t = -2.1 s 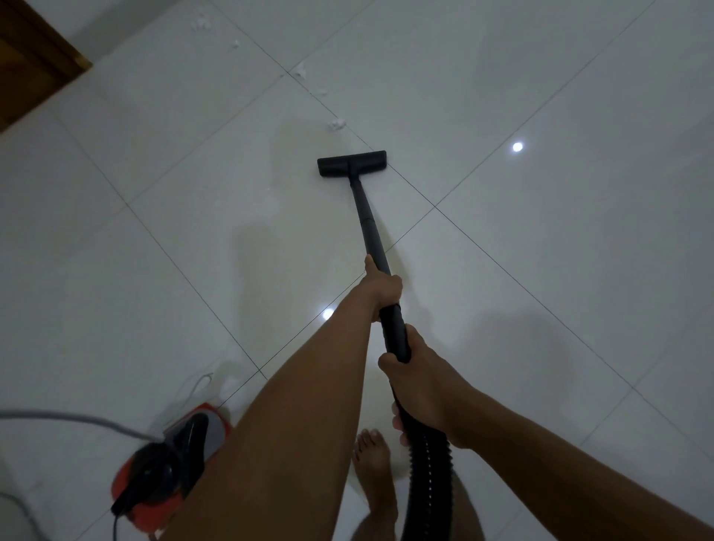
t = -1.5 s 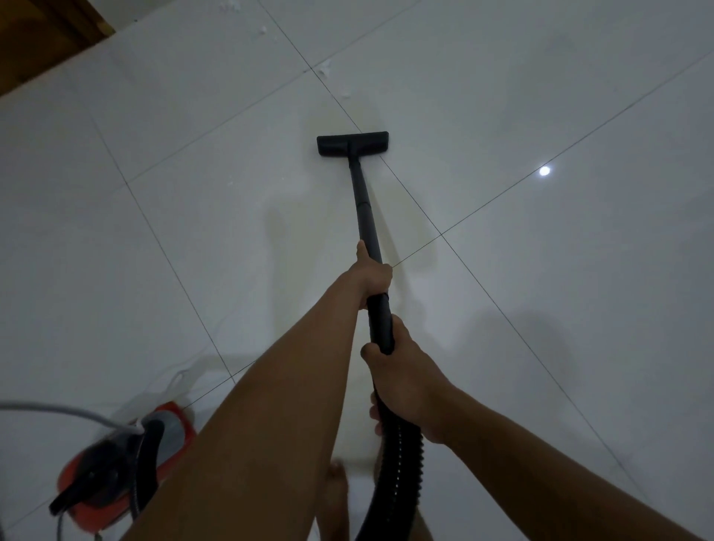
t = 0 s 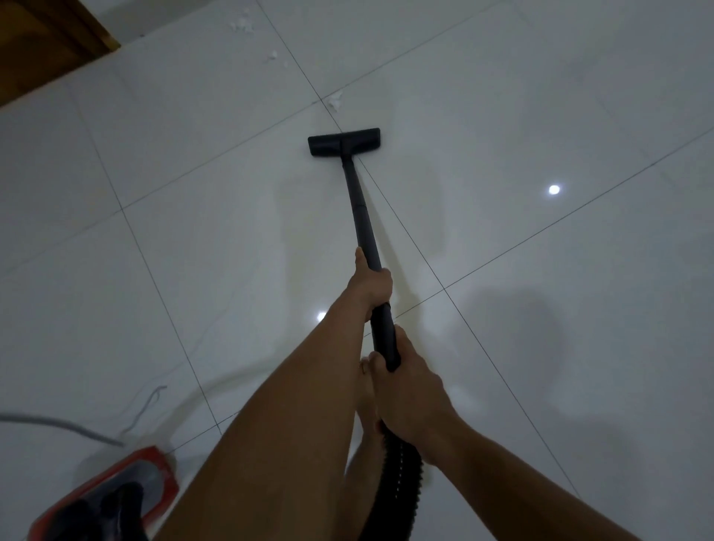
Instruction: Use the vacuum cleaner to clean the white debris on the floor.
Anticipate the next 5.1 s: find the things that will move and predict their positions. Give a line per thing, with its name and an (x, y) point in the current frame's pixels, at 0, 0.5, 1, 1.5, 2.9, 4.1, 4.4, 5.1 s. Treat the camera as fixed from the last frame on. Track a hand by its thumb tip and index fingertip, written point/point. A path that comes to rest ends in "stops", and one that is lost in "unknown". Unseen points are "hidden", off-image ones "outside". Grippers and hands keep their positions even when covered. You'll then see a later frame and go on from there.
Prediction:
black vacuum wand with hose and floor nozzle: (367, 240) (387, 281) (384, 226) (371, 195) (413, 179) (360, 79) (365, 67) (317, 58)
left hand: (385, 274)/(357, 246) (401, 317)/(373, 282) (394, 266)/(372, 233) (383, 241)/(362, 212) (421, 224)/(398, 209) (377, 126)/(355, 118) (383, 118)/(356, 111) (338, 99)/(310, 92)
right hand: (375, 346)/(385, 317) (377, 411)/(392, 365) (383, 332)/(393, 291) (370, 292)/(383, 256) (442, 268)/(429, 246) (386, 122)/(382, 108) (400, 102)/(389, 92) (341, 103)/(333, 86)

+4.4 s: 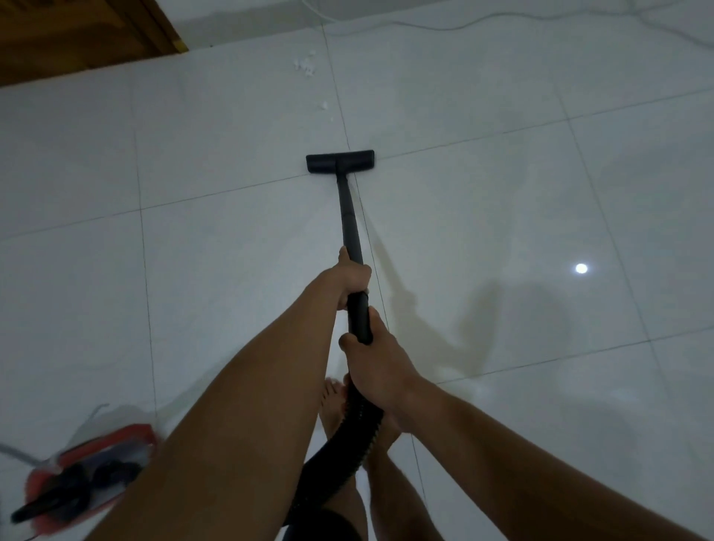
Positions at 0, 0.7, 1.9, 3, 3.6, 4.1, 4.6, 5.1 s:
black vacuum wand with hose and floor nozzle: (353, 245) (324, 201) (309, 168) (296, 92) (288, 84) (309, 52) (299, 17) (259, 11)
left hand: (364, 278)/(348, 250) (337, 231)/(318, 207) (328, 197)/(308, 183) (313, 126)/(295, 112) (308, 135)/(292, 118) (327, 104)/(313, 92) (314, 69)/(306, 65) (279, 62)/(269, 52)
right hand: (346, 337)/(352, 302) (315, 280)/(320, 248) (313, 236)/(323, 221) (293, 144)/(302, 138) (277, 118)/(285, 122) (298, 83)/(304, 85) (284, 38)/(291, 41) (248, 41)/(256, 38)

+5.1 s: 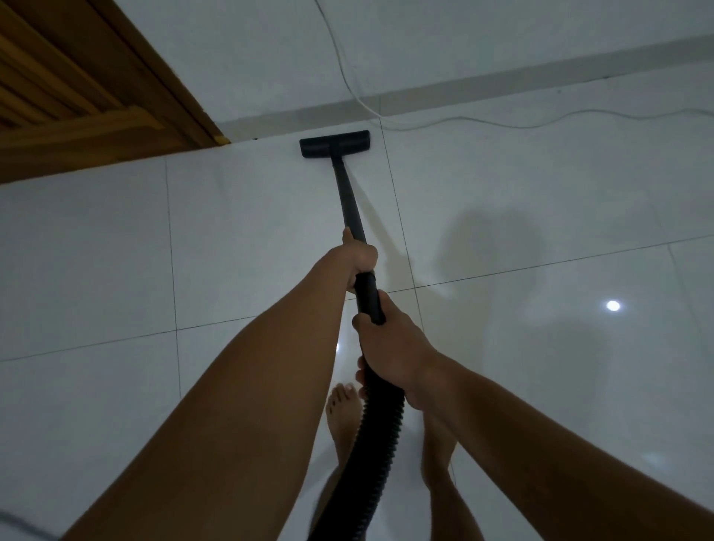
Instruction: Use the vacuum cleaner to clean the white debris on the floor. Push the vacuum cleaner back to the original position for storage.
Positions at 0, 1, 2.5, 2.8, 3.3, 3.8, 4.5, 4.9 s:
black vacuum wand with hose and floor nozzle: (354, 223) (350, 397) hidden hidden outside outside outside outside
left hand: (368, 261)/(349, 232) (366, 419)/(352, 377) unknown
right hand: (359, 319)/(360, 289) outside/(328, 535) unknown

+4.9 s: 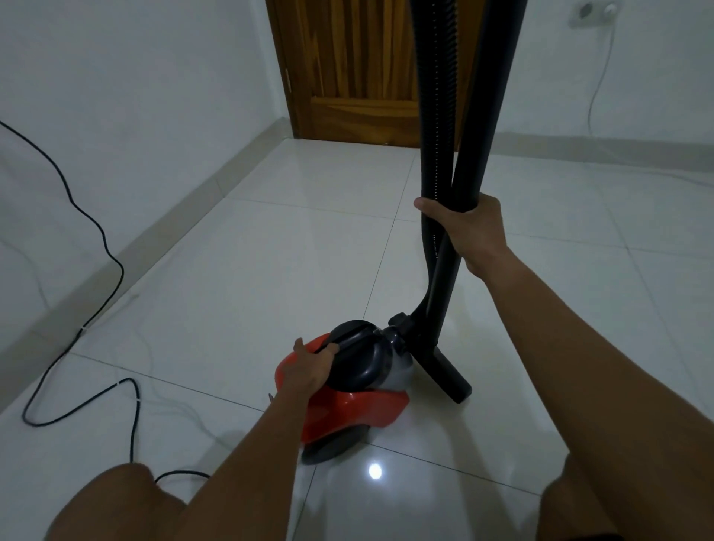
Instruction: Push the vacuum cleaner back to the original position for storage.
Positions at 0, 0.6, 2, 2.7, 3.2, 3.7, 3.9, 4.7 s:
black vacuum wand with hose and floor nozzle: (466, 184) (485, 188) (482, 194) (486, 198) (490, 206) outside hidden outside
red and black vacuum cleaner body: (346, 388) (346, 388) (346, 388) (346, 388) (353, 385) (382, 339) (396, 255) (275, 16)
left hand: (335, 346)/(298, 341) (333, 343)/(328, 333) (345, 351)/(325, 329) (386, 344)/(370, 339) (384, 346)/(357, 352) (453, 253)/(418, 271) (523, 29)/(451, 110) outside
right hand: (417, 201)/(435, 198) (431, 208)/(447, 208) (429, 215)/(447, 210) (432, 217)/(449, 209) (439, 221)/(453, 215) outside unknown

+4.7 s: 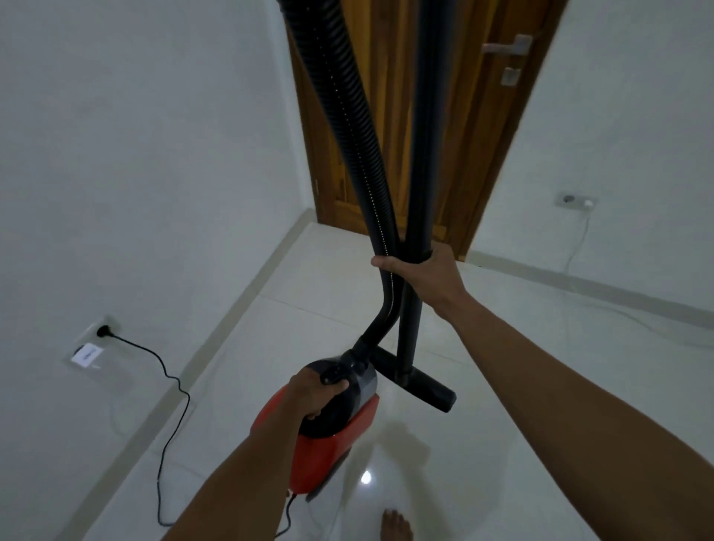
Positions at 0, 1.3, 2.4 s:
black vacuum wand with hose and floor nozzle: (418, 234) (327, 82) (315, 151)
red and black vacuum cleaner body: (318, 422) (292, 197) (301, 227)
left hand: (347, 383)/(329, 390) (307, 178)/(302, 186) (308, 210)/(304, 219)
right hand: (375, 262)/(388, 252) (312, 98)/(316, 92) (304, 160)/(308, 154)

